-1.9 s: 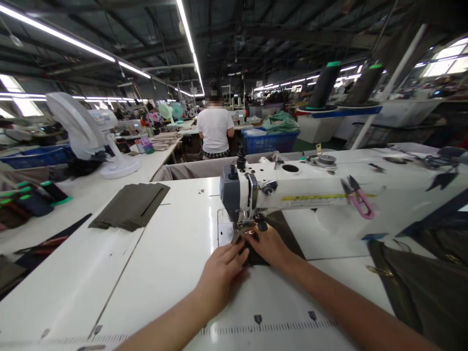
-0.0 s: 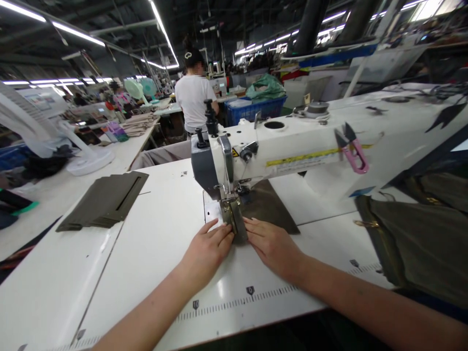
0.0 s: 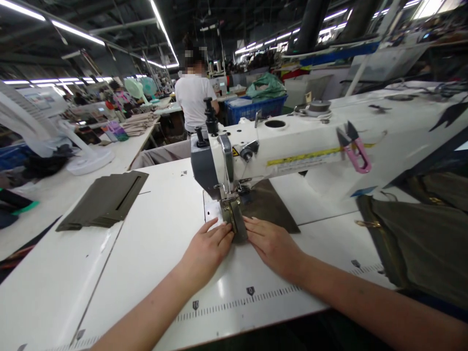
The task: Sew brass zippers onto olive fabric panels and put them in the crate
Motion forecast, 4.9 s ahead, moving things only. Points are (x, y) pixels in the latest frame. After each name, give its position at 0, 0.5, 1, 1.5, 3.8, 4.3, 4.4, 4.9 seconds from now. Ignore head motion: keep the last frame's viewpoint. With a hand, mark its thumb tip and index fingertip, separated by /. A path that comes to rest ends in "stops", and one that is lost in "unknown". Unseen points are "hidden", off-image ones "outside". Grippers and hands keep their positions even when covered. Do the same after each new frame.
olive fabric panel with brass zipper and sewn facing: (259, 209) (258, 205) (258, 197) (258, 197) (265, 227) (278, 231) (279, 228) (266, 227)
left hand: (228, 241)/(236, 235) (228, 228)/(235, 225) (226, 218)/(231, 216) (225, 214)/(227, 217) (262, 278)/(274, 253) (274, 271)/(275, 232) (281, 270)/(278, 230) (224, 222)/(228, 217)
right hand: (249, 236)/(236, 233) (246, 223)/(234, 225) (243, 212)/(236, 218) (242, 212)/(238, 219) unknown

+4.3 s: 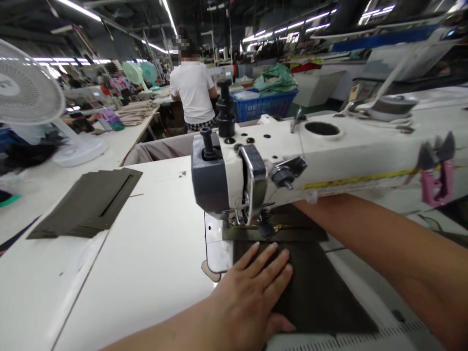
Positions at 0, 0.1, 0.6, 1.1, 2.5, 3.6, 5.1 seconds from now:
olive fabric panel with brass zipper and sewn facing: (300, 265) (299, 260) (283, 258) (287, 254) (290, 253) (260, 294) (284, 289)
left hand: (295, 323)/(296, 266) (303, 320)/(299, 262) (230, 245)/(235, 238) (232, 242)/(237, 237) (233, 234)/(234, 235) (231, 284)/(247, 278) (231, 325)/(244, 328)

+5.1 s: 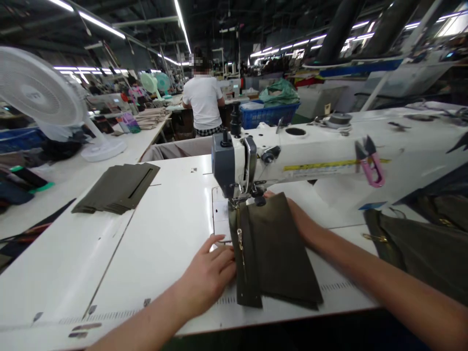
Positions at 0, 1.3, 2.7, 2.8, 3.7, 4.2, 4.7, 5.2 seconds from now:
olive fabric panel with brass zipper and sewn facing: (272, 249) (272, 249) (272, 233) (272, 232) (266, 210) (263, 216) (262, 212) (265, 210)
left hand: (232, 263)/(242, 268) (235, 233)/(243, 224) (238, 246)/(246, 240) (238, 245)/(246, 239) (233, 219)/(240, 216) (225, 229)/(237, 216) (227, 227)/(237, 216) (235, 229)/(244, 225)
right hand: (260, 212)/(259, 199) (248, 225)/(239, 213) (257, 266)/(244, 255) (257, 266)/(245, 257) (247, 232)/(238, 227) (241, 207)/(244, 208) (243, 200)/(245, 205) (248, 243)/(241, 227)

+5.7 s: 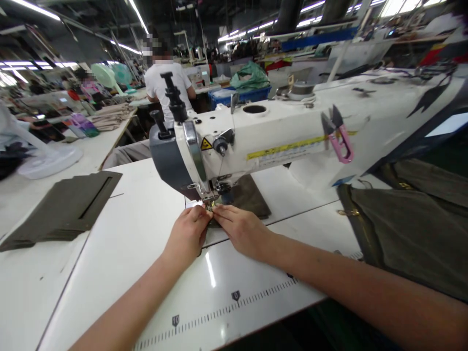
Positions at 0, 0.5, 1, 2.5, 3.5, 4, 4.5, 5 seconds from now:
olive fabric panel with brass zipper and sewn facing: (241, 200) (240, 196) (241, 195) (231, 197) (258, 241) (265, 234) (256, 231) (252, 228)
left hand: (207, 222)/(215, 217) (209, 223)/(210, 222) (208, 221)/(214, 219) (217, 227)/(215, 217) (230, 268)/(220, 280) (258, 275)/(271, 239) (209, 231)/(212, 220) (208, 221)/(211, 220)
right hand: (223, 224)/(212, 215) (218, 219)/(216, 218) (220, 215)/(214, 213) (241, 209)/(240, 210) unknown

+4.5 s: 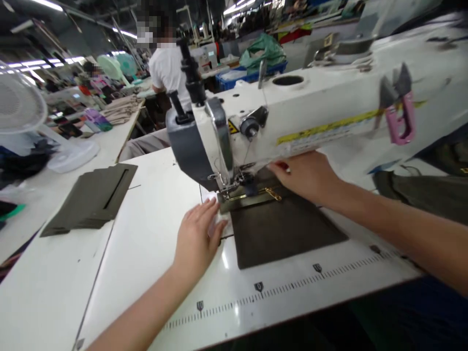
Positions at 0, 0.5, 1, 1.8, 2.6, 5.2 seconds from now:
olive fabric panel with brass zipper and sewn facing: (278, 222) (273, 218) (272, 215) (269, 213) (272, 217) hidden
left hand: (227, 222)/(230, 210) (225, 211)/(227, 210) (225, 208)/(227, 207) (222, 205)/(226, 205) (221, 214)/(216, 199) unknown

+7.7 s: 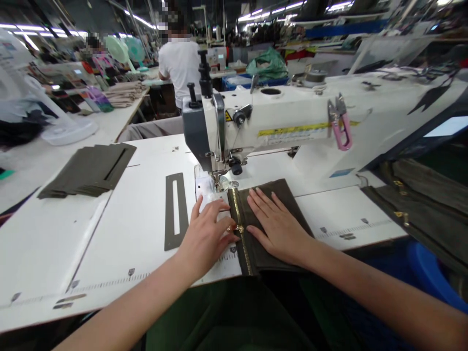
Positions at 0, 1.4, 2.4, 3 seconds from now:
olive fabric panel with brass zipper: (269, 226) (261, 228) (259, 227) (262, 223)
olive slotted facing strip: (175, 210) (197, 280) (232, 227) (237, 225)
left hand: (234, 233)/(235, 221) (181, 235)/(196, 221) (214, 217)/(223, 213) (217, 215)/(225, 209)
right hand: (249, 225)/(247, 198) (237, 225)/(228, 202) (226, 217)/(218, 196) (232, 221)/(227, 197)

